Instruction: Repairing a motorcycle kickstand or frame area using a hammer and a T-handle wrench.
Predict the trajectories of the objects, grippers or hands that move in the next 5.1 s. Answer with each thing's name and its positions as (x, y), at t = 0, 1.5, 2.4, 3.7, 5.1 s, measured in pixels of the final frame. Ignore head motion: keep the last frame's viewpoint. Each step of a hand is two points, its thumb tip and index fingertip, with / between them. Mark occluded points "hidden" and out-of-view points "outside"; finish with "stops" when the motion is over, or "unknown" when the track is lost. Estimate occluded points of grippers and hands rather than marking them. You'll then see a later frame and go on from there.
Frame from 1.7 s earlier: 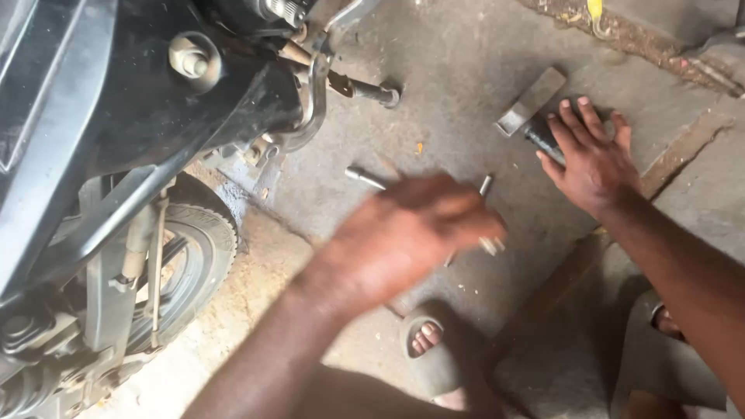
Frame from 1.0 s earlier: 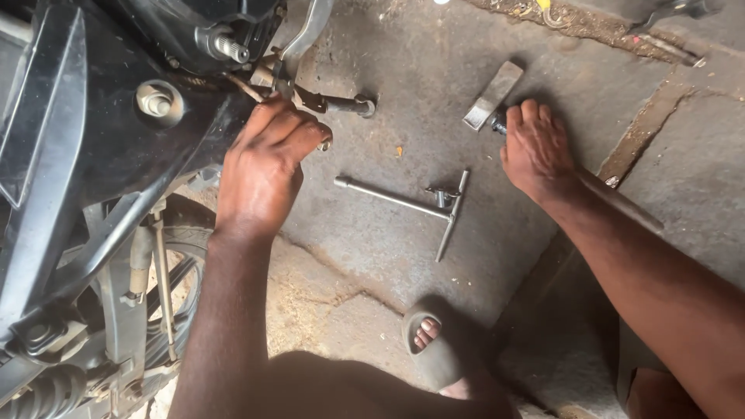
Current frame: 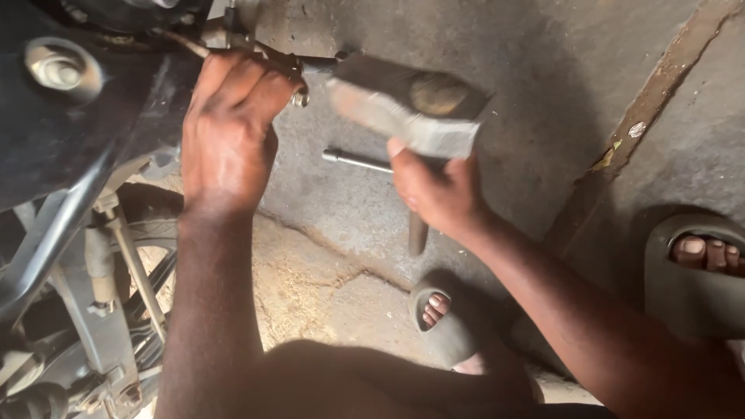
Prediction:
heavy steel hammer with wooden handle: (410, 107) (394, 111) (408, 156) (372, 148) (367, 173)
silver hex-head bolt: (300, 98) (299, 86) (298, 94) hidden (296, 123)
left hand: (252, 84)/(292, 91) (263, 75)/(288, 67) (272, 84)/(289, 83) (280, 112)/(289, 105) (275, 105)/(281, 101)
right hand: (396, 152)/(396, 149) (373, 169)/(373, 188) (386, 179)/(379, 185) (366, 187)/(362, 168) (364, 200)/(364, 201)

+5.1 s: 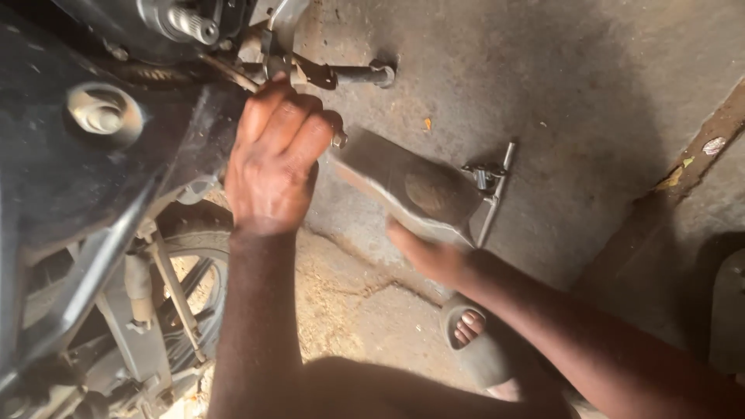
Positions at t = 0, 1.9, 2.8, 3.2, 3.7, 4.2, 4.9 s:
heavy steel hammer with wooden handle: (407, 189) (483, 231) (418, 202) (449, 191) (440, 185) (457, 193) (398, 171)
silver hex-head bolt: (339, 140) (355, 170) (325, 148) (330, 158) (339, 144) (332, 130) (328, 128)
left hand: (318, 120)/(325, 118) (309, 192)/(312, 170) (291, 161)/(311, 136) (299, 159)/(320, 144) (314, 155)/(333, 133) (298, 137)/(312, 121) (288, 140)/(306, 123)
right hand: (402, 216)/(401, 217) (428, 246)/(419, 226) (401, 237)/(394, 230) (422, 226)/(425, 240) (421, 220)/(421, 229) (426, 222)/(422, 231) (399, 217)/(393, 208)

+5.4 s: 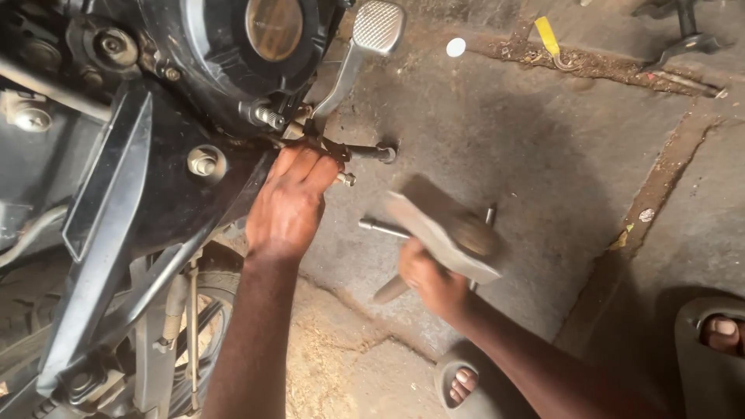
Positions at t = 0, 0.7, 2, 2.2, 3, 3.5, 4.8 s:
heavy steel hammer with wooden handle: (445, 228) (404, 199) (429, 221) (437, 220) (454, 208) (451, 200) (390, 224)
silver hex-head bolt: (346, 179) (338, 165) (340, 166) (338, 178) (339, 174) (337, 166) (329, 161)
left hand: (314, 180)/(334, 164) (309, 176)/(320, 164) (300, 163)/(319, 160) (302, 169)/(321, 161) (308, 158)/(312, 155) (311, 162)/(331, 141) (293, 179)/(315, 138)
right hand: (410, 247)/(406, 256) (393, 248)/(392, 247) (413, 256)/(414, 262) (419, 252)/(422, 266) (433, 249)/(433, 257) (433, 233)/(432, 239) (388, 260)/(381, 232)

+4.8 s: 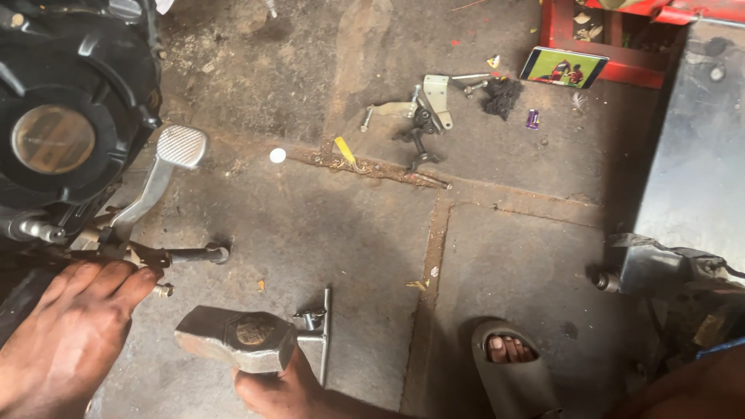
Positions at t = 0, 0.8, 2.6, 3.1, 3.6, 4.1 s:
heavy steel hammer with wooden handle: (236, 338) (221, 316) (283, 315) (316, 330) (337, 340) (251, 323)
silver hex-head bolt: (163, 290) (154, 274) (181, 306) (180, 303) (179, 299) (178, 296)
left hand: (116, 318)/(144, 269) (124, 291)/(144, 261) (158, 318)/(169, 297) unknown
right hand: (239, 377)/(227, 348) (222, 356)/(218, 325) (278, 352)/(277, 350) unknown

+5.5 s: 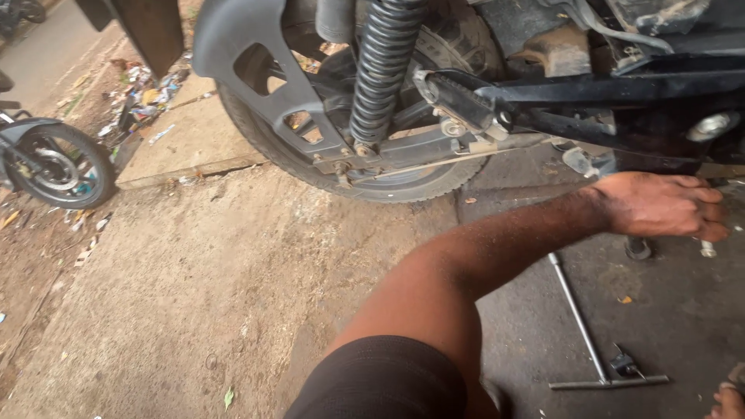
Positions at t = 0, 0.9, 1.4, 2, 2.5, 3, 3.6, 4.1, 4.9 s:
heavy steel hammer with wooden handle: hidden (740, 391) (732, 392) (701, 397) (693, 399) (682, 385) (678, 399) (688, 406) (685, 402)
silver hex-head bolt: (708, 248) (701, 258) (705, 263) (666, 279) (711, 295) (699, 282) (683, 290) (677, 287) (689, 289)
left hand: (691, 222)/(727, 220) (687, 235)/(721, 233) (688, 242)/(726, 239) (617, 203)/(650, 224) (694, 273)/(723, 280) (678, 259)/(715, 259) (664, 266)/(699, 269) stops
right hand: (729, 376)/(723, 390) (713, 392)/(709, 406) (700, 391)/(698, 398) (661, 392)/(659, 413) (665, 393)/(653, 413) (658, 386)/(648, 400) (650, 397)/(638, 415) (656, 402)/outside (657, 401)/outside

